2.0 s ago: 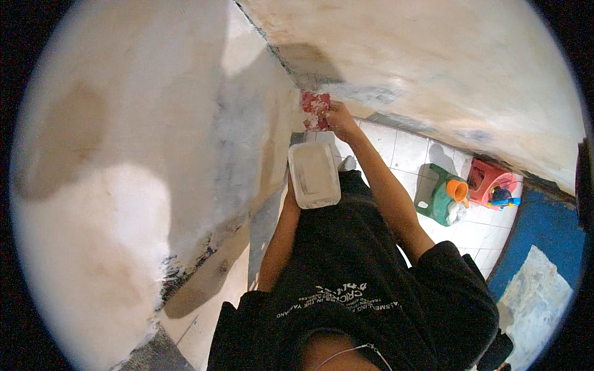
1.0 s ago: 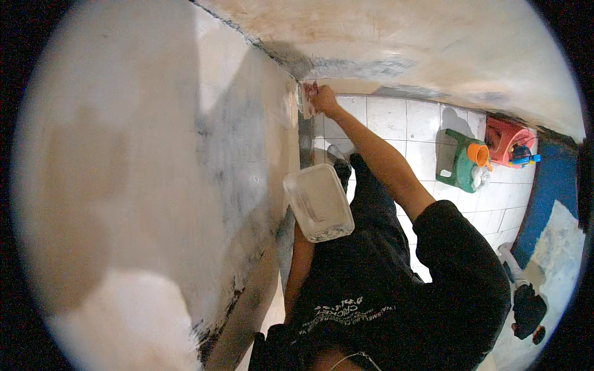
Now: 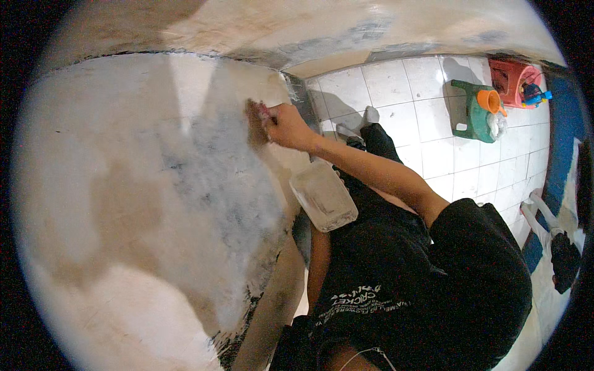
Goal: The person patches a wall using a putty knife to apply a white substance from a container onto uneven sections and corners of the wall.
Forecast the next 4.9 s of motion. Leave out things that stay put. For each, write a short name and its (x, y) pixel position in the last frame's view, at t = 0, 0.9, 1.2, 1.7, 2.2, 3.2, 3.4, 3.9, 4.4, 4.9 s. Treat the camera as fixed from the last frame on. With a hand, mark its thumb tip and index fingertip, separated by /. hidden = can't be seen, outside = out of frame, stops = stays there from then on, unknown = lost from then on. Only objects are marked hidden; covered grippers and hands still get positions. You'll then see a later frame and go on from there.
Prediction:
red putty knife: (263, 117) (318, 93) (293, 103) (314, 111) (306, 132) (278, 146) (300, 139) (288, 132) (299, 140) (319, 137)
white plastic putty container: hidden hidden (328, 199) (323, 212) (325, 238) (341, 233) (345, 228) (347, 227) (342, 225) (341, 229)
right hand: (267, 118)/(270, 119) (318, 86)/(321, 90) (288, 108)/(291, 111) (310, 112)/(315, 118) (311, 135)/(311, 134) (285, 150)/(282, 145) (306, 144)/(301, 137) (290, 140)/(287, 129) (302, 143)/(298, 140) (319, 130)/(318, 132)

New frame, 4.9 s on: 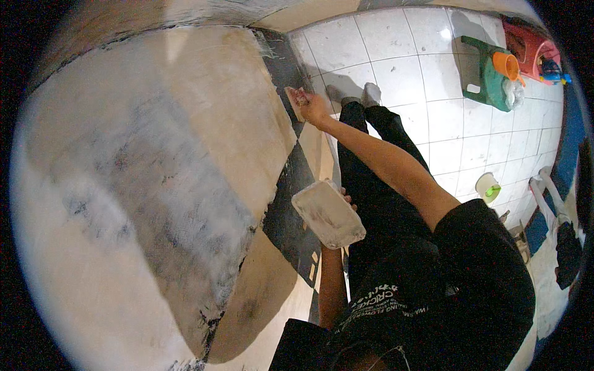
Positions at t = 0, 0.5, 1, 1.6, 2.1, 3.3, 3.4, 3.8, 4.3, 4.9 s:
red putty knife: (296, 102) (273, 139) (277, 119) (253, 111) (275, 64) (284, 59) (266, 70) (294, 77) (271, 108) (299, 122)
white plastic putty container: (329, 214) (337, 208) (342, 211) (344, 205) (337, 195) (332, 181) (330, 183) (335, 185) (334, 199) (331, 214)
left hand: (309, 208)/(337, 190) (319, 204)/(340, 186) (323, 203)/(345, 184) (326, 197)/(347, 182) (317, 185)/(341, 168) (311, 165)/(341, 156) (312, 167)/(341, 157) (316, 169)/(343, 158) (323, 182)/(343, 175) (313, 207)/(334, 189)
right hand: (294, 95)/(295, 96) (284, 136)/(279, 133) (282, 122)/(281, 121) (259, 123)/(261, 123) (273, 62)/(276, 67) (281, 63)/(283, 63) (269, 76)/(268, 76) (298, 77)/(296, 77) (284, 107)/(279, 110) (304, 127)/(295, 123)

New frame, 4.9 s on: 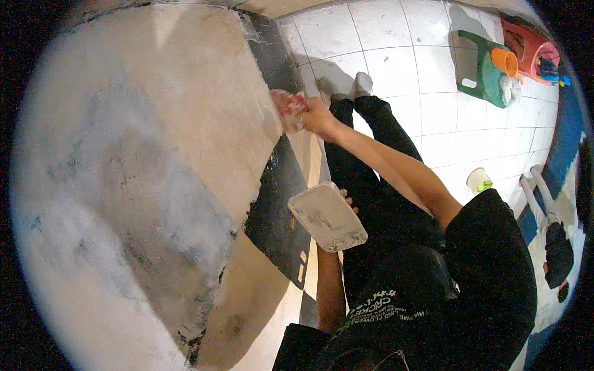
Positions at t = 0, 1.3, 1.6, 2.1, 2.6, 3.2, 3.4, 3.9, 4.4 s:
red putty knife: (289, 109) (404, 126) (321, 112) (273, 153) (254, 153) (251, 182) (277, 121) (302, 181) (363, 143)
white plastic putty container: (327, 217) (341, 213) (344, 224) (319, 242) (320, 241) (323, 237) (322, 237) (318, 239) (336, 223)
left hand: (306, 209)/(330, 188) (319, 191)/(359, 171) (333, 196)/(354, 197) (300, 235)/(330, 214) (303, 232)/(330, 222) (302, 232)/(329, 216) unknown
right hand: (295, 116)/(284, 111) (420, 132)/(412, 127) (329, 113)/(323, 108) (281, 153)/(275, 148) (258, 158)/(255, 154) (262, 188)/(257, 183) (271, 144)/(266, 132) (319, 191)/(306, 174) (373, 156)/(367, 140)

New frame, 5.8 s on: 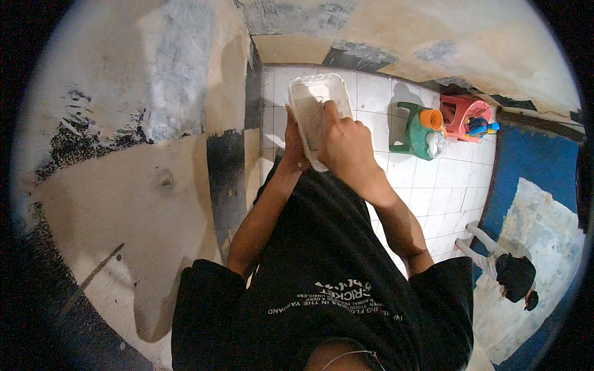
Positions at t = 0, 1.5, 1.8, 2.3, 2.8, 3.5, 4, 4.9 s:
red putty knife: (321, 116) (308, 115) (265, 108) (228, 113) (229, 108) (218, 106) (228, 116) (233, 70)
white plastic putty container: (317, 113) (268, 168) (255, 194) (254, 205) (254, 206) (254, 207) (262, 196) (257, 188)
left hand: (284, 105)/(319, 96) (254, 158)/(278, 151) (242, 182)/(268, 174) (237, 197)/(262, 185) (242, 196)/(262, 190) (243, 193)/(265, 189) (243, 185)/(266, 180) (248, 175)/(270, 171)
right hand: (330, 135)/(331, 110) (319, 112)/(312, 109) (272, 105)/(268, 105) (231, 109)/(230, 113) (220, 118)/(226, 119) (215, 110)/(215, 112) (225, 115)/(227, 120) (237, 60)/(233, 66)

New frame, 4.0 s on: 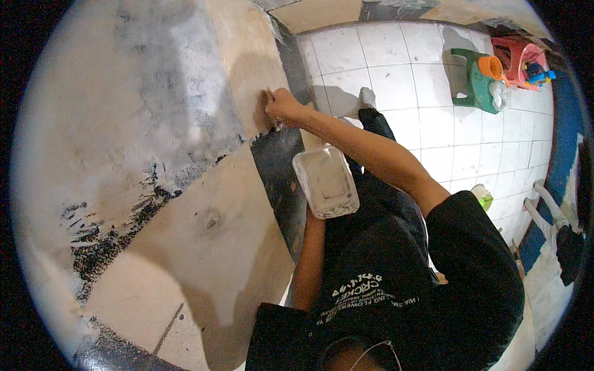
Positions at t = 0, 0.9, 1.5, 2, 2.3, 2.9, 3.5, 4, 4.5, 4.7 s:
red putty knife: (270, 104) (254, 61) (269, 69) (257, 89) (286, 98) (264, 94) (260, 93) (276, 102) (297, 109) (281, 115)
white plastic putty container: (326, 183) (318, 177) (324, 161) (321, 179) (313, 186) (321, 190) (324, 186) (348, 168) (353, 178) (358, 178)
left hand: (304, 174)/(328, 164) (306, 165)/(330, 156) (309, 150)/(333, 139) (301, 171)/(329, 156) (292, 183)/(318, 162) (308, 191)/(319, 167) (314, 187)/(317, 166) (333, 172)/(337, 148) (341, 189)/(339, 160) (345, 185)/(344, 160)
right hand: (266, 104)/(270, 108) (253, 47)/(252, 55) (263, 61)/(260, 66) (258, 86)/(258, 89) (275, 93)/(279, 94) (264, 80)/(258, 82) (261, 79)/(251, 76) (281, 112)/(271, 107) (281, 103)/(277, 105) (279, 121)/(269, 117)

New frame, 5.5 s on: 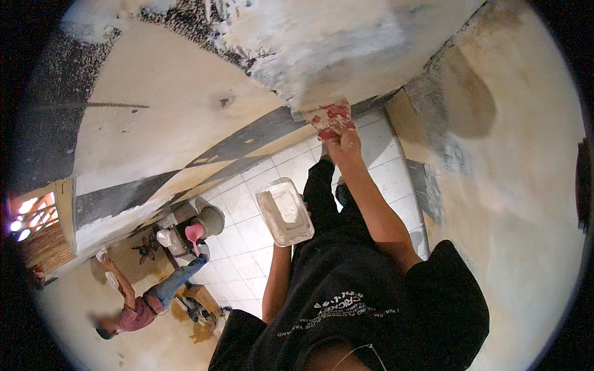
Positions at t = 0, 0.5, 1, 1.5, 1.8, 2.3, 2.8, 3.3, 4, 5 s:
red putty knife: (329, 119) (339, 90) (350, 106) (381, 95) (374, 95) (354, 115) (329, 96) (441, 185) (465, 157) (460, 172)
white plastic putty container: (284, 212) (282, 204) (294, 198) (292, 194) (302, 188) (288, 183) (278, 173) (323, 158) (345, 139) (356, 141)
left hand: (270, 206)/(291, 196) (272, 196)/(292, 186) (283, 188)/(303, 180) (282, 184)/(305, 179) (289, 177)/(315, 173) (280, 173)/(306, 169) (274, 160)/(296, 162) (320, 144)/(338, 152) (341, 126)/(356, 139) (355, 122)/(370, 138)
right hand: (328, 125)/(329, 116) (336, 99)/(340, 94) (361, 101)/(356, 97) (382, 99)/(383, 92) (374, 96)/(374, 92) (359, 112)/(359, 108) (329, 101)/(328, 94) (447, 197)/(448, 184) (466, 168)/(469, 160) (466, 178)/(466, 170)

